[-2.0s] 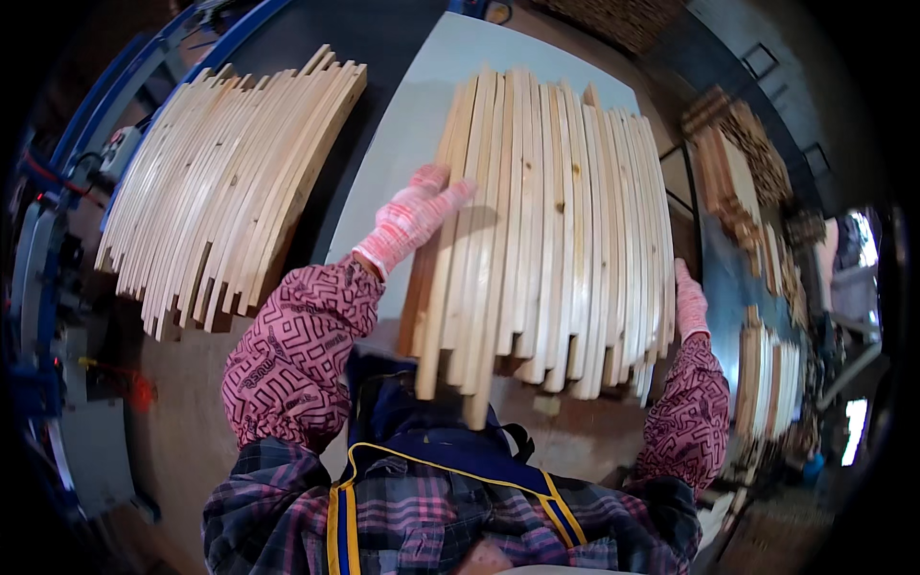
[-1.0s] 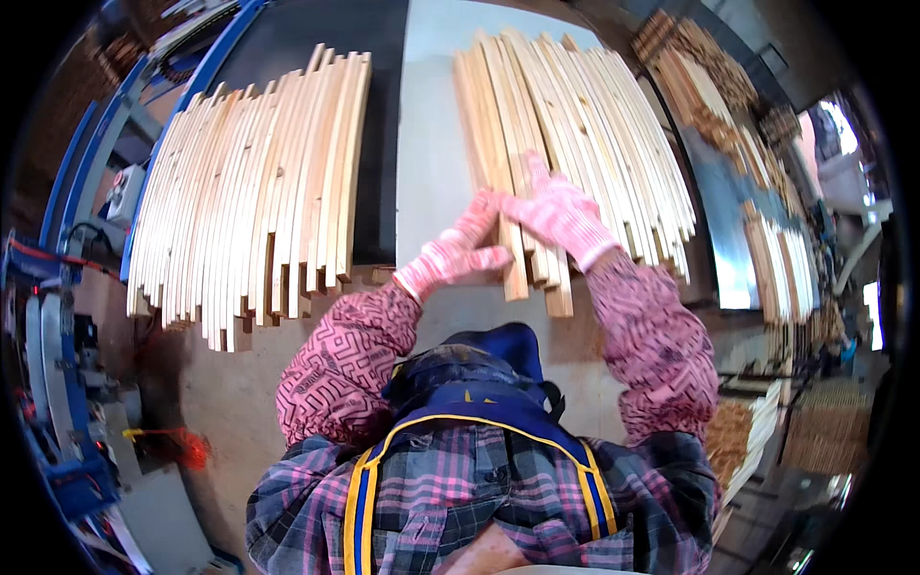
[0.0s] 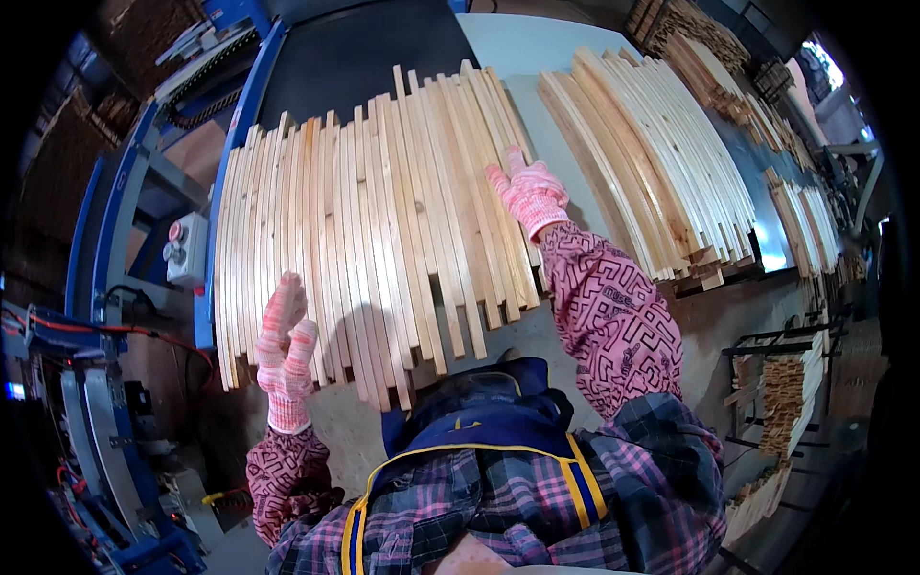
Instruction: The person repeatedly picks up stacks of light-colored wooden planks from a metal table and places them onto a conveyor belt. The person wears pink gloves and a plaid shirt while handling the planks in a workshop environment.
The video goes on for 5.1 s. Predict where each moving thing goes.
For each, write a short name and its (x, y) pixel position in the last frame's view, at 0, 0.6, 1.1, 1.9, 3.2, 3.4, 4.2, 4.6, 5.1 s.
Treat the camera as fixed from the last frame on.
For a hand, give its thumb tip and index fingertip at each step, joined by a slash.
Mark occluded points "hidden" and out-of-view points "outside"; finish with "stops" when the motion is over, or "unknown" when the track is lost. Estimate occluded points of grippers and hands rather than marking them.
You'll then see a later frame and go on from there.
wide bundle of pale wooden planks: (673, 158) (673, 158) (673, 158) (673, 158) (673, 158) (673, 158) (683, 169) (697, 172) (698, 165)
single wooden plank: (517, 165) (533, 189) (566, 176) (584, 179) (628, 222) (628, 222) (628, 222) (628, 222) hidden
left hand: (308, 325)/(287, 282) (529, 230)/(529, 185) (533, 227)/(526, 178) (398, 174)/(364, 130) (538, 240)/(534, 195) (626, 183)/(604, 147) (651, 159)/(606, 155) (675, 160)/(632, 150) (667, 154)/(623, 137)
right hand: (492, 171)/(521, 148) (542, 309)/(556, 277) (612, 275)/(621, 253) (623, 312)/(640, 289) (733, 261)/(747, 253) (764, 227)/(769, 219) (725, 164)/(709, 164) (738, 170)/(718, 172) (739, 151)/(721, 153)

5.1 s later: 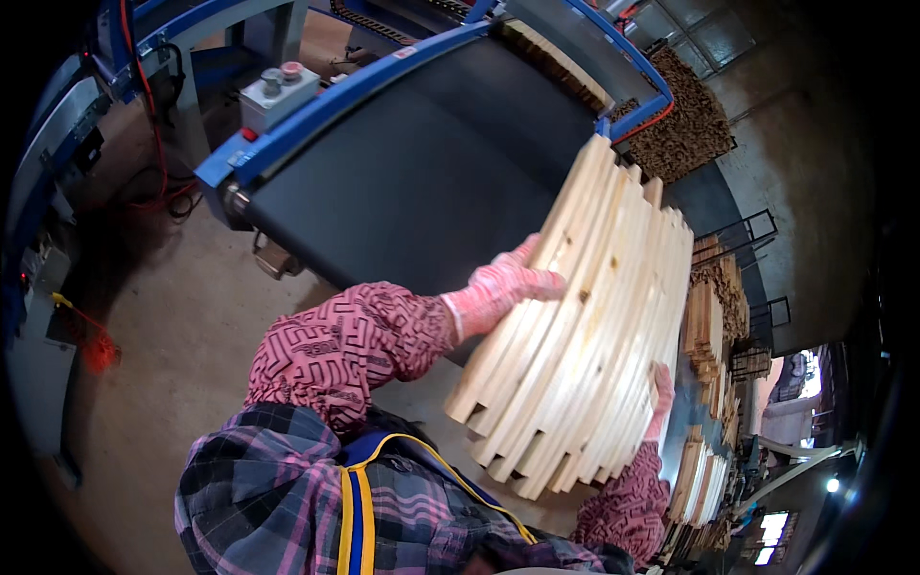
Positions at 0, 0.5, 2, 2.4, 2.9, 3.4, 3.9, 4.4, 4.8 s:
wide bundle of pale wooden planks: (592, 331) (477, 228) (493, 219) stops
layer of tan wooden planks: (451, 208) (451, 208) (558, 302) (536, 280) stops
few narrow wooden planks: hidden hidden (681, 407) (688, 390) (643, 377) (605, 340) (618, 312) (618, 312) hidden
pair of wooden planks: hidden hidden hidden (689, 398) (669, 373) (667, 387) (668, 383) (661, 389) (669, 405)
left hand: (560, 284)/(535, 242) (418, 194)/(429, 147) (544, 337)/(545, 287) (542, 322)/(545, 276) (536, 321)/(537, 272) (374, 114)/(367, 70) (365, 118)/(354, 77) (623, 417)/(615, 405) (638, 431)/(631, 409)
right hand: (666, 368)/(643, 355) (525, 267)/(531, 256) (596, 354)/(596, 348) (663, 413)/(686, 408) (631, 392)/(641, 390) (606, 344)/(611, 350) (627, 416)/(646, 418) (647, 418)/(665, 413) (678, 410)/(671, 407)

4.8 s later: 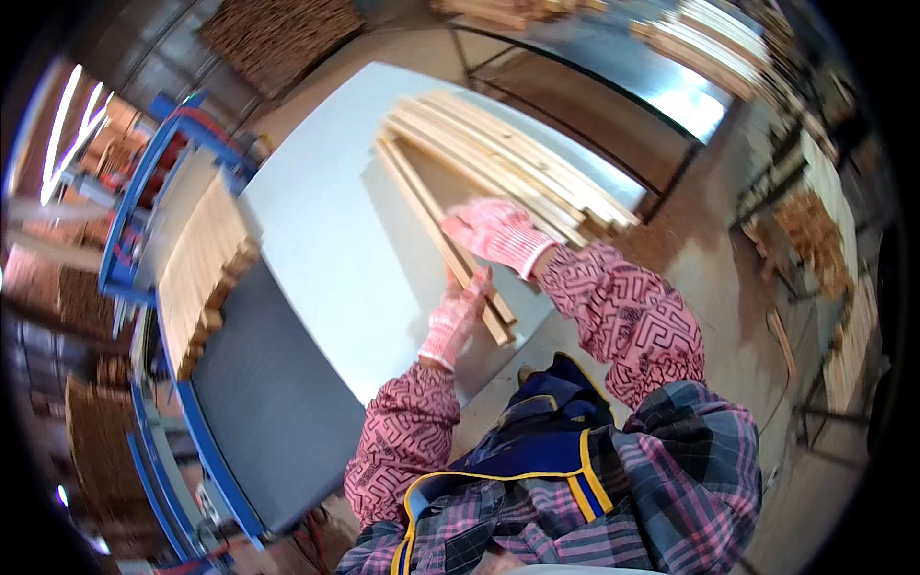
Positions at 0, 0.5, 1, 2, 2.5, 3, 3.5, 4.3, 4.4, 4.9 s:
pair of wooden planks: (443, 237) (408, 206) (335, 178) stops
small stack of wooden planks: (510, 165) (516, 177) (759, 8) stops
plank bundle with a yellow-streaked strip: hidden (690, 51) (690, 51) (690, 51) (700, 66) (689, 79) (713, 59) (698, 18) (701, 12) (728, 45)
left hand: (480, 290)/(460, 275) (481, 225)/(473, 238) (675, 97)/(664, 62) (726, 62)/(714, 52) (739, 53)/(722, 58) (712, 53)/(696, 48) (711, 32)/(691, 35) (774, 19)/(748, 15) unknown
right hand: (448, 227)/(457, 219) (593, 189)/(578, 184) (737, 200)/(731, 204) (774, 79)/(772, 78) (762, 53)/(764, 58) (761, 59)/(762, 66) (740, 27)/(734, 34) outside/(748, 1) outside unknown

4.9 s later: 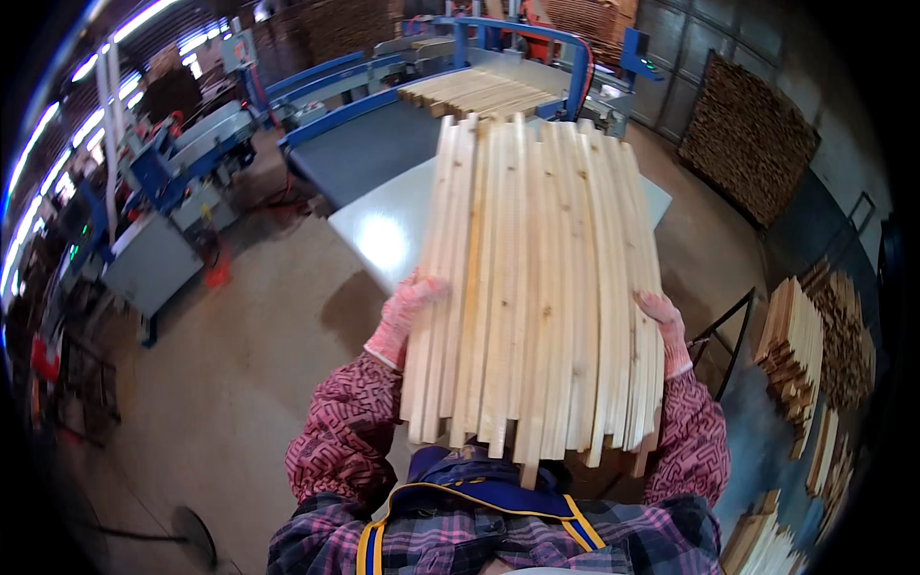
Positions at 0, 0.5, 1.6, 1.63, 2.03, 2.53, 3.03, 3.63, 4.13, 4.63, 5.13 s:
plank bundle with a yellow-streaked strip: (535, 287) (536, 349) (574, 327) (584, 334) hidden hidden hidden hidden hidden hidden hidden
left hand: (440, 279)/(451, 268) (492, 287)/(499, 289) (699, 374)/(734, 326) (723, 409)/(760, 368) outside unknown
right hand: (651, 292)/(627, 282) (681, 370)/(663, 364) (672, 573)/(669, 560) outside outside unknown

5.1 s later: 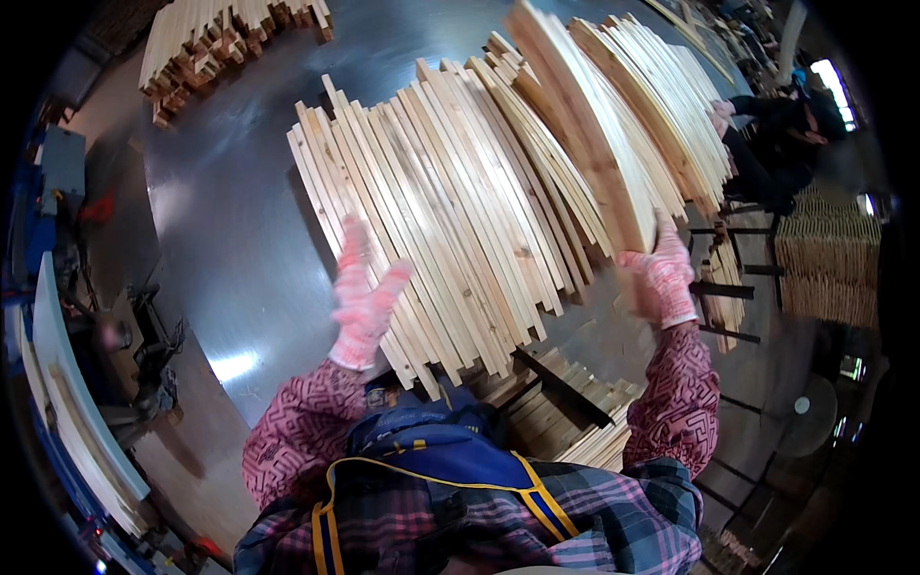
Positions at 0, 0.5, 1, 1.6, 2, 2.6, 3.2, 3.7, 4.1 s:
large bundle of pale wooden planks: (438, 230) (437, 226) (425, 236) (398, 253) (414, 270) (406, 309) (371, 319) (369, 298) hidden
handful of pale wooden planks: (592, 137) (249, 265) (341, 266) (303, 263) (311, 275) (320, 339) (318, 350) (319, 324) hidden
left hand: (410, 270)/(348, 220) (288, 298)/(233, 282) (363, 308)/(307, 282) (323, 323)/(280, 286) (277, 256)/(245, 251) (299, 344)/(298, 342) (287, 365)/(320, 356) (294, 379)/(317, 354) unknown
right hand: (622, 257)/(647, 209) (565, 221)/(581, 222) (544, 190)/(538, 194) (530, 252)/(530, 245) (567, 245)/(547, 242) unknown

